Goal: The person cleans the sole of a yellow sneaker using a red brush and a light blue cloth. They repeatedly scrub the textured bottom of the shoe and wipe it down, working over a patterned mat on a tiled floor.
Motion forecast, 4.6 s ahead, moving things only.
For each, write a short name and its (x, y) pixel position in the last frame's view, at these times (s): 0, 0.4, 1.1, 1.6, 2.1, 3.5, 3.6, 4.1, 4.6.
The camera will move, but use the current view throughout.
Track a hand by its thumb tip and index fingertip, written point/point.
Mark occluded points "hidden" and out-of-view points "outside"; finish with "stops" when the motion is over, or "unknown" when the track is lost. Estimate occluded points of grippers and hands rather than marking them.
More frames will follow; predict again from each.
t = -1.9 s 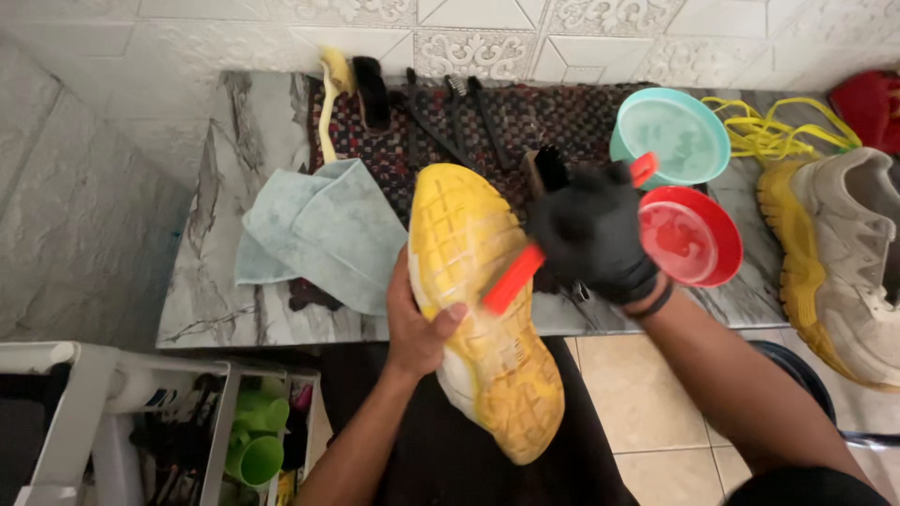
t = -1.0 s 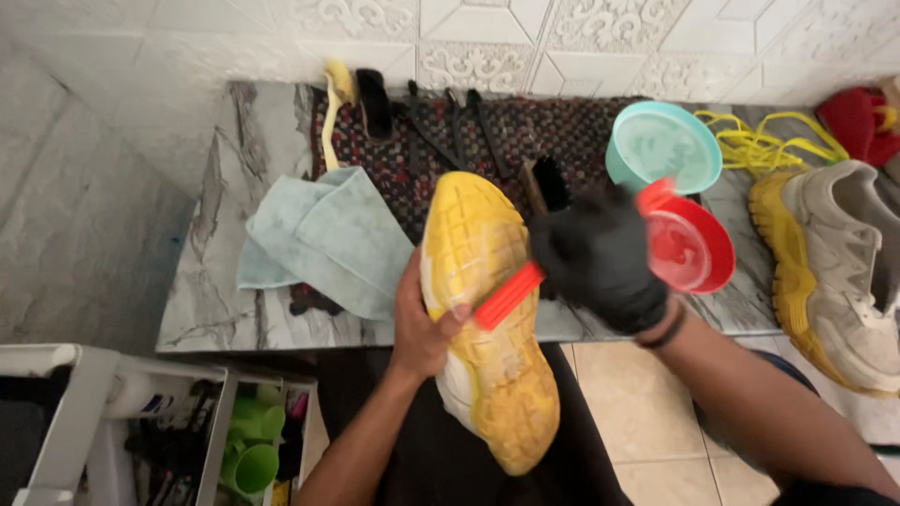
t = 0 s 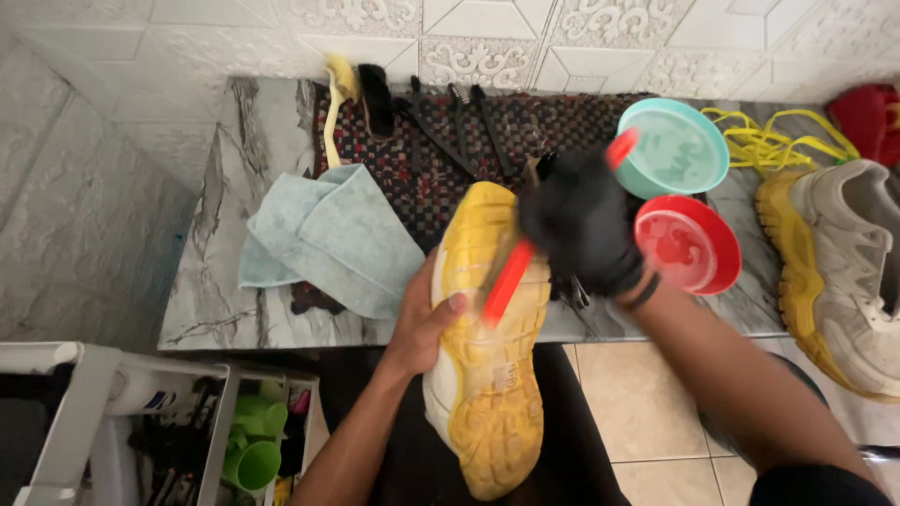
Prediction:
yellow-soled white sneaker: (487, 340) (486, 339) (488, 349) (492, 347) (489, 341) (317, 366) (283, 378) (402, 366) (452, 376)
red scrubbing brush: (555, 225) (540, 256) (562, 226) (557, 206) (615, 168) (524, 188) stops
light blue cloth: (330, 240) (330, 240) (330, 240) (330, 240) (330, 240) (330, 240) (311, 252) (434, 306) (464, 278)
left hand: (464, 300)/(475, 244) (471, 309)/(482, 249) (479, 329)/(493, 252) (484, 323)/(493, 248) (476, 328)/(475, 245) (275, 405)/(248, 323) (214, 416)/(198, 329) (401, 360)/(377, 280) (461, 361)/(425, 266)
right hand: (529, 210)/(540, 225) (495, 242)/(529, 265) (549, 155)/(570, 177) (519, 188)/(541, 206) (575, 136)/(602, 185) (410, 237)/(411, 180) (364, 279)/(337, 243) (428, 343)/(430, 276) (464, 322)/(462, 265)

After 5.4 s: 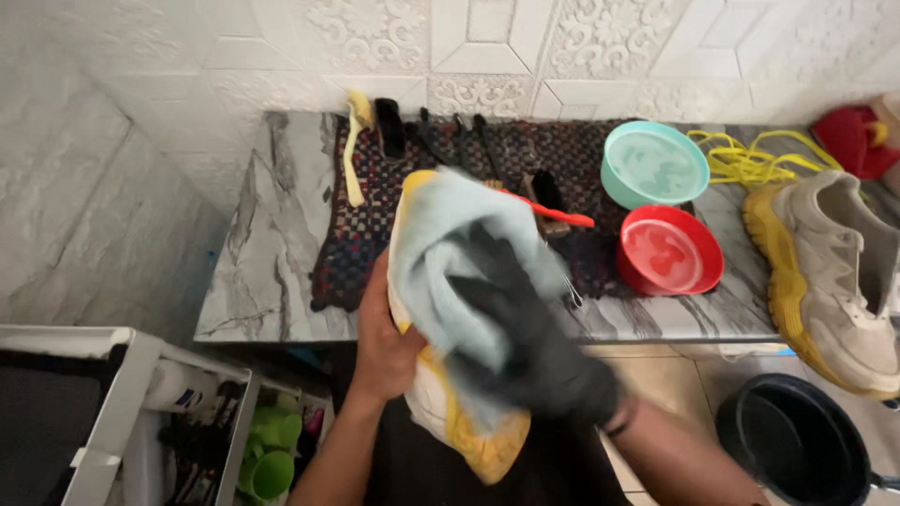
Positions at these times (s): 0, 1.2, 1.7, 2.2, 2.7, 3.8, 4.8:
yellow-soled white sneaker: (450, 335) (461, 355) (435, 316) (448, 301) (449, 308) (453, 327) (447, 341)
light blue cloth: (471, 281) (521, 282) (483, 362) (455, 267) (462, 274) (475, 277) (510, 275)
left hand: (436, 325)/(411, 250) (448, 376)/(432, 282) (433, 296)/(405, 242) (395, 256)/(412, 215) (392, 268)/(407, 234) (477, 342)/(428, 249) (462, 376)/(407, 271)
right hand: (494, 338)/(501, 284) (513, 276)/(495, 226) (483, 381)/(463, 339) (431, 304)/(421, 265) (444, 321)/(443, 280) (483, 306)/(452, 274) (509, 260)/(487, 226)

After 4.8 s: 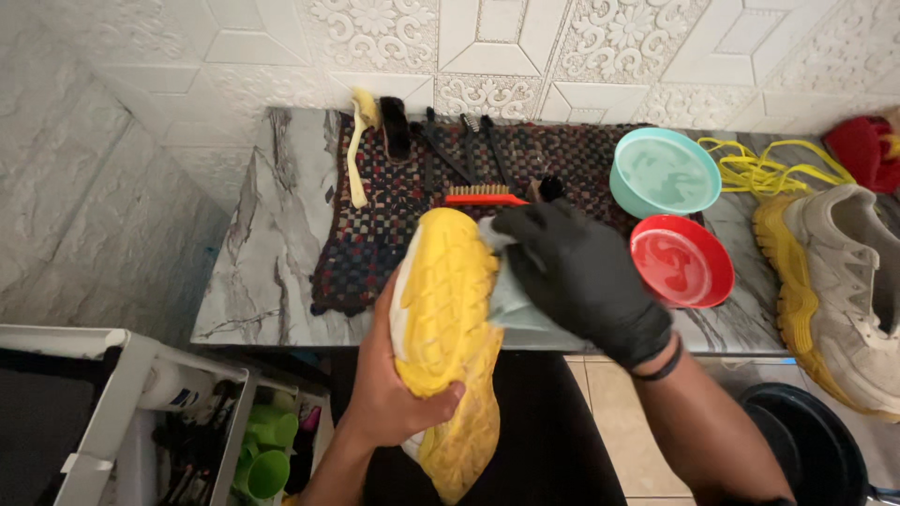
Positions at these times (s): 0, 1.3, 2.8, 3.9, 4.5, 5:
yellow-soled white sneaker: (450, 351) (397, 324) (480, 333) (483, 347) stops
red scrubbing brush: (517, 201) (523, 197) (459, 241) stops
light blue cloth: (515, 281) (289, 263) stops
thin black detail brush: (442, 155) (442, 155) (738, 245) (593, 160) (587, 170) (551, 216)
left hand: (465, 388)/(410, 277) (381, 327)/(328, 236) (464, 337)/(445, 242) (477, 377)/(483, 264) (480, 370)/(485, 260) (482, 365)/(486, 256)
right hand: (515, 267)/(493, 231) (508, 225)/(522, 206) (741, 275)/(724, 259) (547, 220)/(558, 215) (540, 251)/(542, 241) (514, 272)/(520, 261)

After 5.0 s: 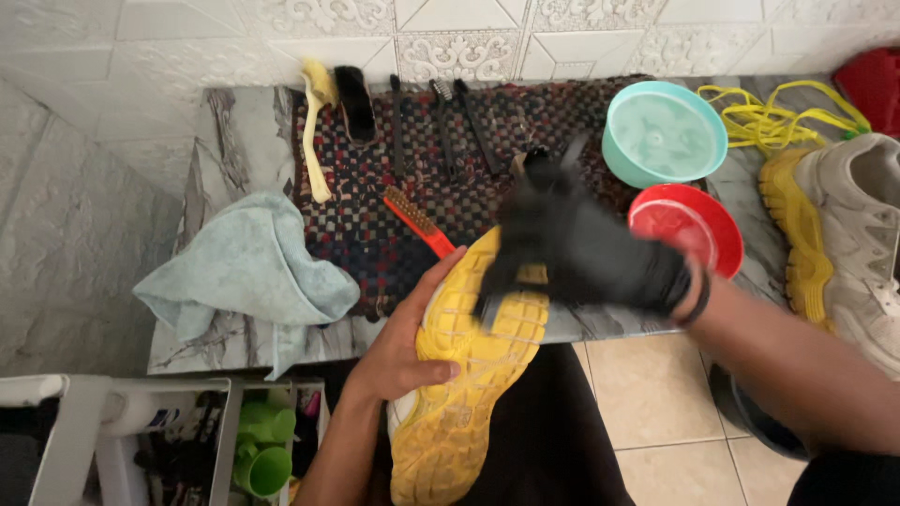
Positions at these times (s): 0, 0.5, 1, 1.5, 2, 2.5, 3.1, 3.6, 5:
thin black detail brush: (533, 229) (542, 202) (537, 208) (506, 221) (520, 194) (558, 231) (514, 299) (598, 297) (617, 288)
left hand: (467, 387)/(465, 256) (464, 383)/(462, 255) (466, 381)/(461, 255) (465, 379)/(461, 253) (466, 378)/(461, 253) (458, 363)/(451, 255) (464, 351)/(447, 254) stops
right hand: (496, 277)/(503, 262) (505, 256)/(505, 245) (482, 324)/(487, 313) (468, 307)/(452, 288) (490, 270)/(472, 256) (494, 283)/(484, 292) (468, 313)/(477, 310) (518, 299)/(526, 295) (562, 297)/(558, 281)

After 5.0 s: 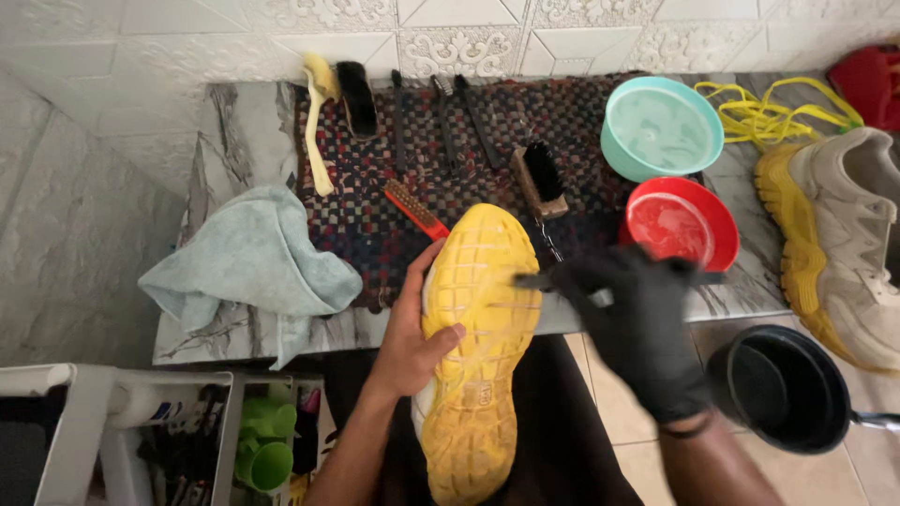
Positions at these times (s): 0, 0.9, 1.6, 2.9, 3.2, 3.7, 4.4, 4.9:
thin black detail brush: (616, 280) (772, 183) (643, 230) (524, 231) (517, 232) (545, 172) (539, 209) (572, 200)
left hand: (465, 341)/(448, 253) (469, 333)/(452, 254) (467, 345)/(458, 258) (471, 354)/(459, 256) (465, 344)/(457, 256) (468, 344)/(458, 257) (473, 357)/(460, 261) (471, 360)/(459, 262)
right hand: (562, 290)/(558, 273) (758, 200)/(735, 173) (626, 241)/(613, 224) (504, 256)/(484, 253) (490, 255)/(472, 265) (494, 227)/(497, 236) (486, 260)/(493, 255) (529, 257)/(518, 243)

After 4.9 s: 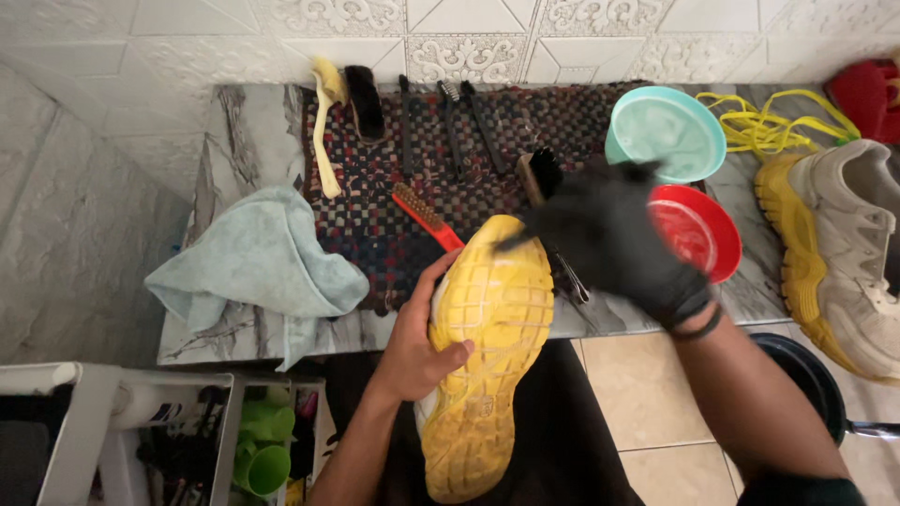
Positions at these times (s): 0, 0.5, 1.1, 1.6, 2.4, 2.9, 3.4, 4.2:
yellow-soled white sneaker: (482, 358) (477, 365) (481, 408) (501, 423) (499, 419) (507, 407) (500, 392) (493, 367)
thin black detail brush: (579, 205) (595, 242) (671, 226) (604, 163) (584, 195) (601, 138) (644, 180) (764, 172)
left hand: (477, 362)/(465, 264) (471, 389)/(432, 289) (453, 445)/(422, 329) (468, 452)/(452, 330) (467, 454)/(458, 325) (476, 437)/(467, 317) (474, 418)/(458, 309) (482, 407)/(441, 305)
right hand: (535, 261)/(525, 247) (547, 256)/(545, 255) (613, 228)/(635, 253) (524, 232)/(586, 238) (542, 255)/(568, 253) (572, 202)/(577, 200) (588, 203)/(591, 198) (752, 191)/(729, 168)

